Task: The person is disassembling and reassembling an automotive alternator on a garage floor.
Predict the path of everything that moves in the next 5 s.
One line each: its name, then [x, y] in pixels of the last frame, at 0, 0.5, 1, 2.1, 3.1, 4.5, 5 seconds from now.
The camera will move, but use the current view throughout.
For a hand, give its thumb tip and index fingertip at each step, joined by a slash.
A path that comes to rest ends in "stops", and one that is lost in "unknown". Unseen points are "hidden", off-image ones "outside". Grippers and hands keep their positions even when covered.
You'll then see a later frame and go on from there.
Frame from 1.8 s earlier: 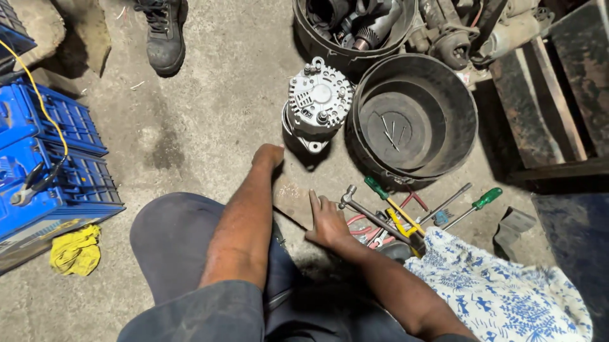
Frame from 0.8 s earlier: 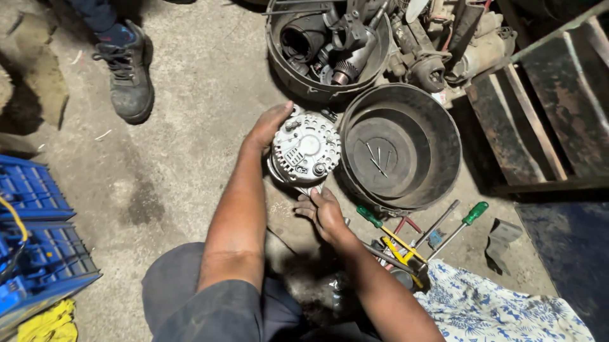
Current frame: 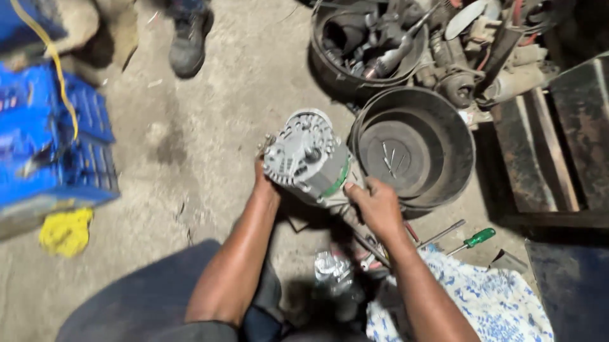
silver alternator with green band: [309, 161] [306, 183] [309, 186] [314, 226] [312, 209] [319, 209] [325, 216]
flat wooden block: [303, 215] [271, 164] [275, 155] [301, 215] stops
left hand: [269, 135]/[279, 131] [279, 172]/[290, 161] [278, 173]/[287, 165] [295, 208]/[320, 156] [294, 221]/[318, 160] stops
right hand: [349, 185]/[354, 194] [341, 181]/[354, 191] [338, 184]/[354, 188] [316, 182]/[337, 180] [360, 179]/[344, 187] [358, 189]/[350, 186] [363, 181]/[351, 191]

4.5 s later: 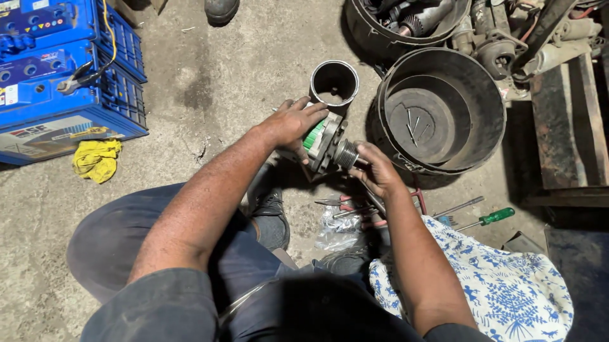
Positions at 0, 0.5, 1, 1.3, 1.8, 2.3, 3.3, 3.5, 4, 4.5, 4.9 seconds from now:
ball-peen hammer: [375, 200] [375, 200] [375, 200] [375, 200] [375, 200] [366, 190] [372, 197] [377, 191] [373, 181] [366, 172] [373, 165]
round black metal basin: [439, 112] [439, 112] [445, 113] [459, 113] stops
right hand: [362, 146]/[355, 147] [368, 144]/[356, 157] [412, 157]/[405, 155] [423, 165]/[419, 162] [353, 163]/[359, 140] [359, 195]/[367, 188] [345, 201]/[343, 184] [354, 192]/[346, 174] [356, 179]/[354, 158] [351, 177]/[350, 162] [366, 166]/[365, 148]

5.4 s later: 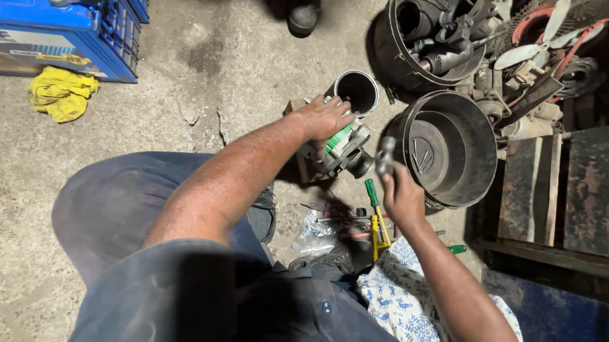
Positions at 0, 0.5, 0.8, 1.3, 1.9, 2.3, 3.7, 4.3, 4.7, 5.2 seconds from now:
ball-peen hammer: [393, 181] [407, 246] stops
long thin bolt: hidden hidden hidden hidden hidden hidden [367, 166] [356, 111] [362, 116] [361, 116]
left hand: [314, 161]/[352, 119] [314, 161]/[356, 118] [312, 160]/[355, 118] [315, 158]/[356, 115] [315, 157]/[357, 115] [316, 160]/[353, 116] [324, 159]/[358, 113] [323, 173]/[340, 125] [324, 173]/[346, 126] [323, 171]/[359, 123]
right hand: [383, 176]/[387, 163] [373, 173]/[375, 157] [371, 164]/[354, 171] [363, 174]/[368, 150] [430, 153]/[426, 153] [399, 165]/[400, 161] [378, 173]/[374, 169] [375, 108]/[371, 109] [381, 116]/[378, 117] [379, 119]/[376, 121]

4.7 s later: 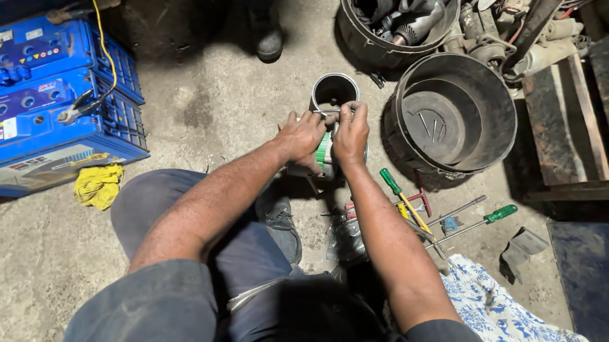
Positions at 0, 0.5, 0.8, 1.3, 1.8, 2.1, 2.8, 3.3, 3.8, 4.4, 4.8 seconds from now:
long thin bolt: [328, 112] [326, 113] [328, 113] [368, 163] [342, 162] [340, 161] [339, 161] [340, 165] stops
left hand: [316, 176]/[321, 126] [314, 175]/[331, 119] [316, 177]/[324, 122] [315, 173]/[324, 112] [316, 176]/[323, 110] [314, 174]/[322, 110] [305, 173]/[318, 111] [306, 175]/[324, 115] stops
right hand: [345, 105]/[344, 107] [343, 109]/[343, 111] [344, 109]/[344, 111] [387, 159]/[380, 160] [359, 163]/[355, 162] [348, 163]/[349, 157] [349, 162]/[346, 162] [351, 157]/[351, 172] [351, 155]/[350, 173] [350, 159]/[349, 175] [350, 165]/[352, 172]

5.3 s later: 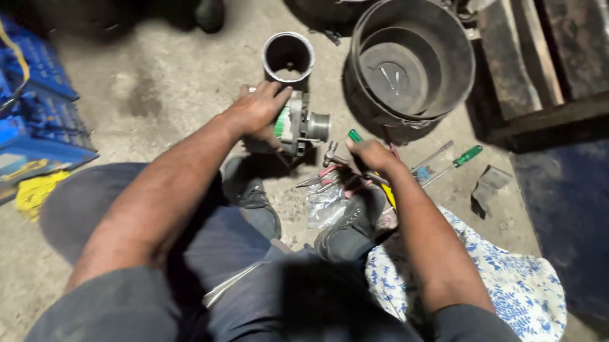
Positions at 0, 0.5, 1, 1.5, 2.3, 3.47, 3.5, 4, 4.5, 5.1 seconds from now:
ball-peen hammer: [358, 169] [359, 170] [397, 115] [365, 90] [351, 126] [360, 171] [361, 171] [359, 183] [363, 183] [358, 182]
right hand: [350, 146]/[357, 156] [365, 171]/[366, 164] [396, 123]/[394, 114] [371, 99]/[368, 85] [362, 136]/[354, 115] [356, 179]/[360, 151] [358, 179]/[363, 152] [361, 179]/[357, 160] [363, 176]/[357, 161] [357, 176]/[353, 160]

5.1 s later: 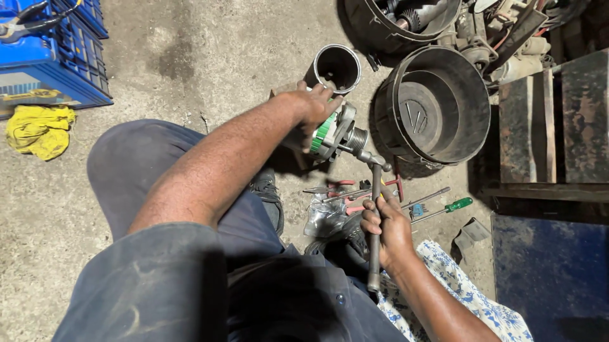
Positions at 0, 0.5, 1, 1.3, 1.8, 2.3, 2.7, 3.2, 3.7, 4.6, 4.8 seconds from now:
ball-peen hammer: [376, 204] [371, 203] [374, 202] [371, 202] [366, 199] [383, 186] [373, 159] [373, 161] [375, 202] [349, 215] [349, 215]
green-handled screwdriver with yellow shaft: [383, 187] [383, 187] [383, 187] [383, 187] [383, 187] [383, 187] [383, 187] [383, 187] [383, 187] [425, 216] [466, 203]
left hand: [304, 153]/[340, 95] [302, 144]/[341, 97] [304, 140]/[341, 98] [304, 143]/[338, 97] [303, 142]/[340, 98] [310, 138]/[340, 100] [311, 143]/[337, 104] [311, 145]/[339, 103] [303, 149]/[340, 115] [301, 144]/[344, 112] [305, 156]/[343, 115]
right hand: [380, 199]/[376, 182] [375, 198]/[371, 180] [379, 199]/[375, 182] [375, 198]/[372, 180] [373, 193]/[368, 178] [378, 193]/[384, 176] [372, 173]/[378, 148] [371, 172]/[379, 148] [371, 205]/[376, 193] [399, 205]/[395, 202] [425, 189]/[423, 188]

